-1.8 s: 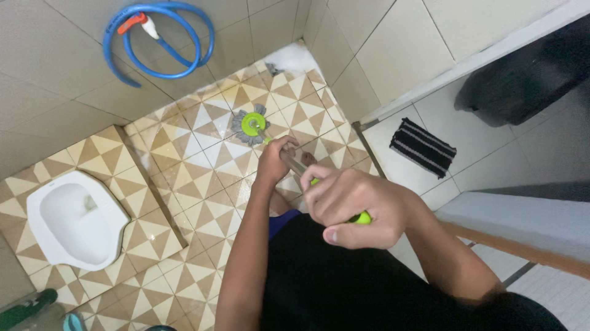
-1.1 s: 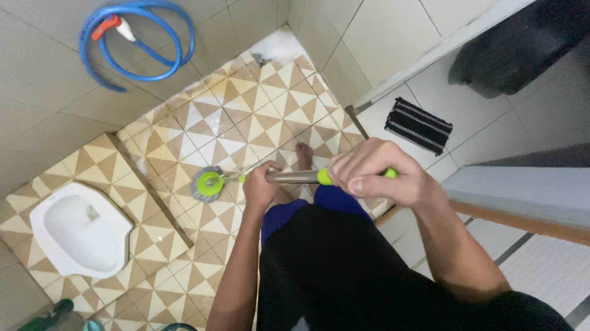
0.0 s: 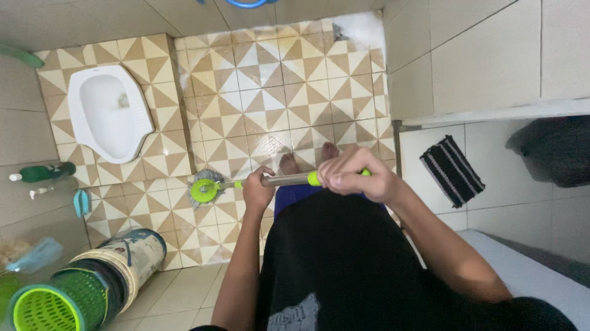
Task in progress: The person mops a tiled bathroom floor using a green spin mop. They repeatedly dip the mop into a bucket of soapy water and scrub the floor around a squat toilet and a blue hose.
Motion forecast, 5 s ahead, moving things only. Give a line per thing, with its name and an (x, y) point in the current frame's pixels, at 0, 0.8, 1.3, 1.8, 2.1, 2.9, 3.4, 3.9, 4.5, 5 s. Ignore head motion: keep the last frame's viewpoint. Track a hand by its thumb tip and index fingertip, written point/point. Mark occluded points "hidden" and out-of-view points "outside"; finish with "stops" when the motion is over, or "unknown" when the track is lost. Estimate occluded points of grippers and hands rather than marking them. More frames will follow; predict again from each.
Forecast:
green spin mop: (270, 181) (352, 129) (282, 142) (383, 129) (372, 131) (320, 119) (373, 122) (287, 168) (278, 198) (302, 172)
left hand: (273, 179)/(274, 175) (354, 119)/(354, 119) (279, 135)/(283, 131) (387, 126)/(390, 121) (373, 130)/(375, 118) (320, 115)/(322, 111) (379, 119)/(378, 116) (297, 156)/(296, 159) (287, 174)/(285, 169) (325, 142)/(323, 143)
right hand: (339, 183)/(364, 194) (380, 216)/(402, 226) (351, 182)/(364, 200) (370, 216)/(398, 223) (456, 228)/(482, 238) (392, 174)/(406, 198) (403, 197)/(419, 210) (397, 176)/(421, 179) (340, 213)/(368, 220) (321, 277)/(347, 265)

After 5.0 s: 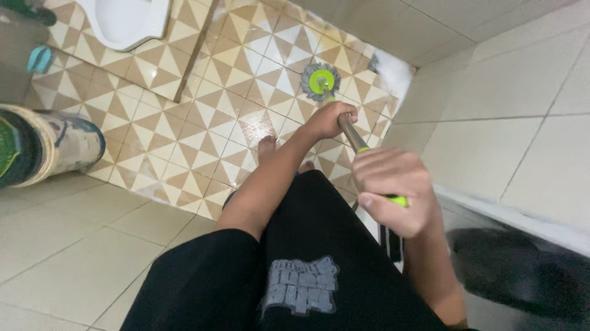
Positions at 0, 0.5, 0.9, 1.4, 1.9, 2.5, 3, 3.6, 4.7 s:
green spin mop: (346, 124) (214, 156) (197, 158) (150, 162) (34, 152) (107, 173) (245, 88) (275, 100) (373, 109)
left hand: (357, 121)/(354, 121) (233, 155)/(229, 149) (220, 154)/(221, 151) (175, 156)/(177, 148) (86, 152)/(75, 136) (155, 172)/(154, 170) (268, 95)/(266, 98) (278, 112)/(278, 106) (361, 122)/(361, 117)
right hand: (369, 202)/(394, 205) (284, 158)/(293, 170) (246, 176)/(269, 190) (199, 214)/(200, 219) (40, 200)/(48, 208) (136, 167)/(141, 177) (328, 135)/(318, 154) (416, 107)/(405, 123) (412, 178)/(406, 177)

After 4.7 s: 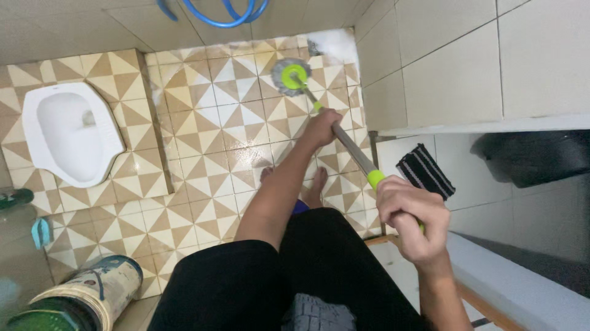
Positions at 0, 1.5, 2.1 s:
green spin mop: (338, 131) (402, 141) (367, 155)
left hand: (338, 130)/(336, 126) (382, 138)/(377, 135) (338, 158)/(337, 157)
right hand: (396, 217)/(390, 218) (488, 243)/(489, 245) (500, 158)/(500, 173)

